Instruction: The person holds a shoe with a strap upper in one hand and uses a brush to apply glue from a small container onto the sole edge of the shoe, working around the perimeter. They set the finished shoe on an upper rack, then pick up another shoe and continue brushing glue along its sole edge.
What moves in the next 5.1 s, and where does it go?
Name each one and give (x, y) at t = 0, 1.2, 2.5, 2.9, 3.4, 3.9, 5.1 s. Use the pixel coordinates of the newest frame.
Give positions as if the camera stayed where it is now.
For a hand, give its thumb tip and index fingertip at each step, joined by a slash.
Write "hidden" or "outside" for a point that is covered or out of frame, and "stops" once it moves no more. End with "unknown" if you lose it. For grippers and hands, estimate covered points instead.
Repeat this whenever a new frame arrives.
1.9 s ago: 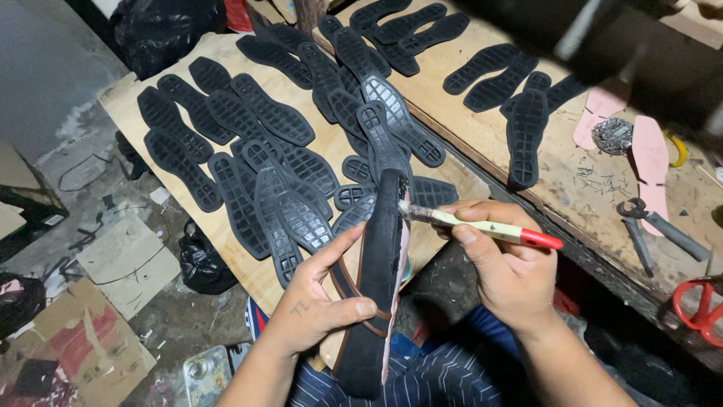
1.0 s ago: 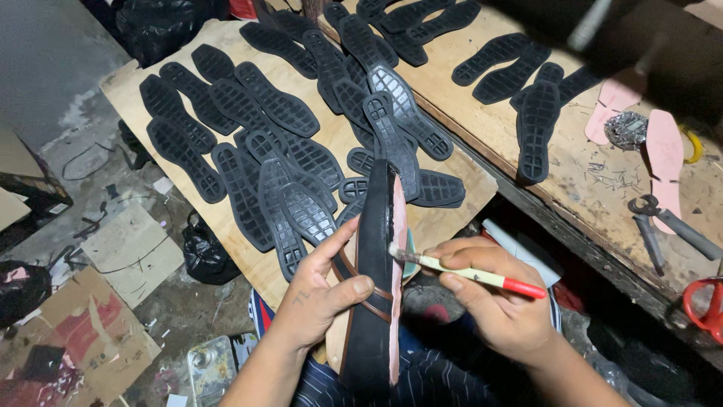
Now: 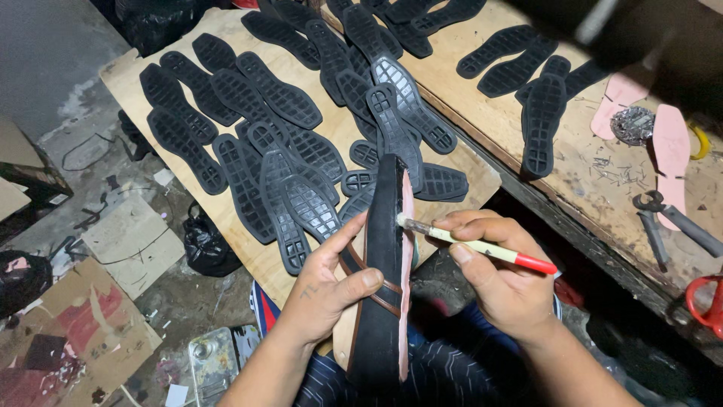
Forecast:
black shoe with brown strap: (380, 275) (380, 271) (375, 268) (373, 268) (372, 266) (376, 276) (353, 263)
cream brush with red tip: (477, 244) (472, 244) (465, 259) (462, 270) (463, 276) (453, 279) (449, 242)
left hand: (379, 274)/(373, 218) (377, 270)/(374, 219) (369, 261)/(372, 216) (366, 260)/(368, 214) (362, 258)/(369, 217) (352, 262)/(383, 226) (323, 262)/(343, 235)
right hand: (460, 254)/(460, 236) (454, 251)/(455, 234) (447, 268)/(446, 252) (444, 279)/(443, 264) (444, 283)/(446, 271) (435, 283)/(438, 270) (434, 253)/(433, 241)

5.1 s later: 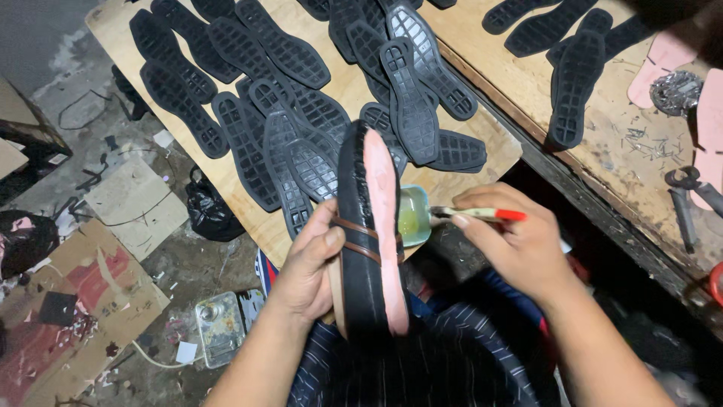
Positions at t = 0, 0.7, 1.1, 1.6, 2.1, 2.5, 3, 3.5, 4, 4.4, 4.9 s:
black shoe with brown strap: (369, 232) (333, 222) (364, 229) (386, 239) (374, 228) stops
cream brush with red tip: (479, 213) (440, 215) (509, 213) (497, 234) (489, 226) (479, 269) (474, 259) (478, 258) (462, 279) (479, 263) (473, 280)
left hand: (337, 230)/(359, 200) (281, 227)/(333, 205) (329, 238)/(347, 194) (361, 251)/(373, 198) (361, 259)/(353, 192) (358, 248)/(352, 195) (358, 248)/(352, 198) (361, 245)/(354, 198) (355, 233)/(354, 198) (354, 236)/(350, 199) (362, 246)/(345, 199)
right hand: (461, 224)/(460, 211) (427, 223)/(431, 210) (486, 233)/(496, 206) (458, 252)/(472, 227) (460, 243)/(466, 222) (439, 277)/(449, 261) (436, 263)/(446, 245) (438, 261)/(454, 245) (423, 272)/(432, 262) (443, 279)/(452, 254) (431, 274)/(446, 261)

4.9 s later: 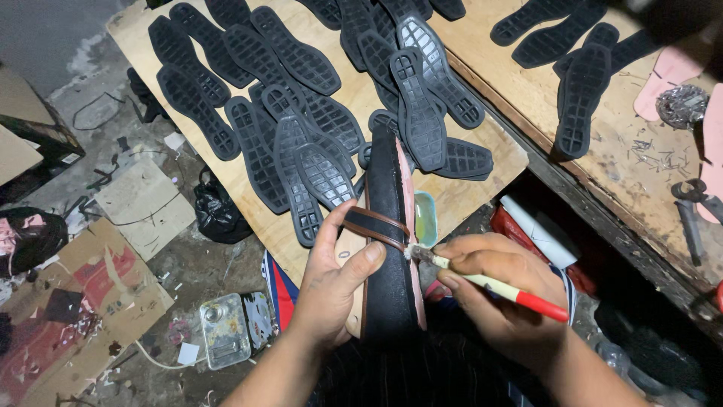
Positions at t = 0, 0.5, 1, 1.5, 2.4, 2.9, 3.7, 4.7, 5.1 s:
black shoe with brown strap: (387, 234) (384, 231) (383, 229) (382, 229) (348, 222) (329, 224) (394, 234) (370, 217) (368, 215)
cream brush with red tip: (487, 284) (461, 305) (467, 300) (461, 303) (441, 219) (441, 220) (493, 251) (471, 286) (467, 287)
left hand: (377, 249)/(359, 203) (368, 240)/(356, 204) (372, 246)/(348, 202) (370, 243)/(353, 203) (321, 225)/(334, 205) (284, 239)/(331, 223) (375, 257)/(373, 210) (369, 262)/(332, 201) (372, 267)/(330, 202)
right hand: (445, 277)/(461, 265) (427, 293)/(441, 282) (433, 288)/(449, 273) (426, 296)/(438, 283) (428, 229)/(431, 218) (430, 229)/(435, 216) (472, 263)/(483, 241) (437, 284)/(461, 266) (435, 287)/(452, 275)

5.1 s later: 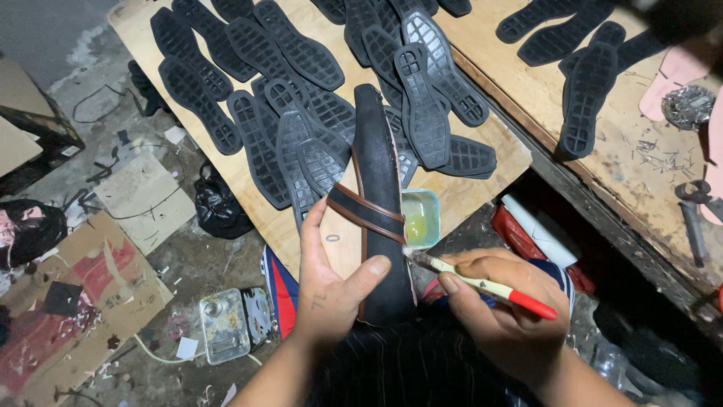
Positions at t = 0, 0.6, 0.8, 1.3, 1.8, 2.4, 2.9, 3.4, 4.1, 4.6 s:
cream brush with red tip: (480, 284) (479, 285) (473, 286) (474, 292) (477, 287) (479, 291) (477, 310) (478, 270) (489, 288) (482, 271)
left hand: (383, 262)/(339, 196) (383, 258)/(347, 198) (382, 254)/(346, 199) (378, 252)/(343, 195) (379, 249)/(355, 195) (375, 238)/(355, 194) (367, 227)/(355, 192) (369, 225)/(358, 188) (360, 215)/(361, 191) (361, 212)/(370, 192)
right hand: (446, 283)/(465, 271) (445, 280)/(470, 264) (443, 286)/(466, 268) (444, 293)/(461, 275) (445, 287)/(463, 268) (446, 291)/(464, 273) (452, 322)/(463, 304) (457, 277)/(463, 264) (465, 298)/(474, 282) (462, 280)/(470, 266)

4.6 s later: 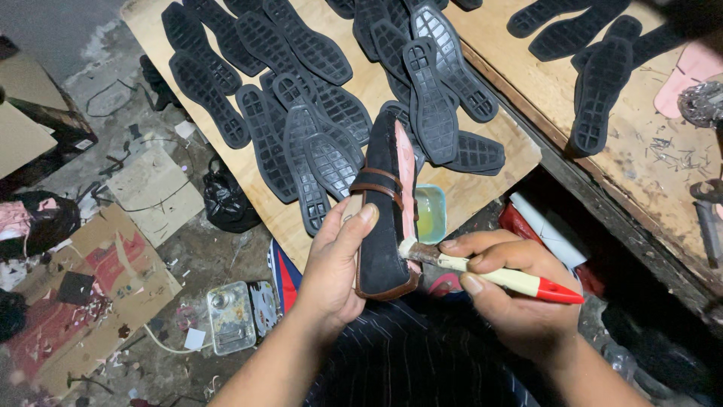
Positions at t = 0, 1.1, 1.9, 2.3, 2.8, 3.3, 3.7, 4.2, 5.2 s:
black shoe with brown strap: (389, 203) (384, 214) (324, 228) (301, 220) (298, 221) (336, 196) (419, 215) (429, 199) (431, 212)
cream brush with red tip: (491, 272) (486, 278) (487, 225) (439, 217) (447, 221) (508, 223) (533, 282) (569, 263) (571, 288)
left hand: (367, 211)/(377, 191) (357, 206)/(384, 205) (285, 229)/(325, 227) (216, 293)/(265, 230) (294, 267)/(254, 225) (345, 257)/(293, 188) (412, 278)/(391, 191) (427, 261)/(422, 188) (441, 271)/(423, 177)
right hand: (471, 281)/(479, 267) (466, 286)/(472, 274) (472, 236)/(474, 218) (431, 226)/(434, 215) (439, 231)/(440, 218) (510, 219)/(500, 212) (497, 286)/(512, 265) (528, 271)/(532, 247) (516, 286)/(533, 262)

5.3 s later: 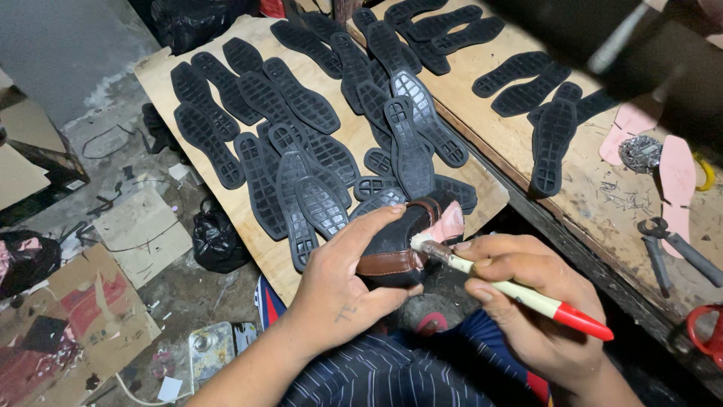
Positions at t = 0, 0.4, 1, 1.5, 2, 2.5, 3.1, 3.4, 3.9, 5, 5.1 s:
black shoe with brown strap: (407, 240) (407, 241) (405, 246) (396, 252) (397, 264) (393, 269) (398, 277) (396, 274) (336, 279) (342, 292) (341, 292)
cream brush with red tip: (512, 288) (509, 293) (508, 285) (497, 282) (491, 264) (480, 265) (483, 270) (533, 242) (464, 228) (457, 244) (452, 243)
left hand: (414, 292)/(397, 212) (418, 292)/(402, 212) (417, 293)/(403, 214) (409, 292)/(399, 219) (400, 293)/(399, 228) (395, 294)/(401, 239) (387, 289)/(397, 245) (350, 251)/(354, 217) (311, 229)/(345, 220) (324, 259)/(337, 226) (324, 258)/(340, 226)
right hand: (474, 289)/(485, 270) (473, 292)/(482, 273) (475, 288)/(483, 269) (467, 292)/(469, 271) (467, 273)/(467, 256) (458, 277)/(455, 259) (465, 282)/(461, 269) (509, 256)/(515, 239) (445, 238)/(444, 220) (437, 249)/(441, 234) (435, 249)/(438, 233)

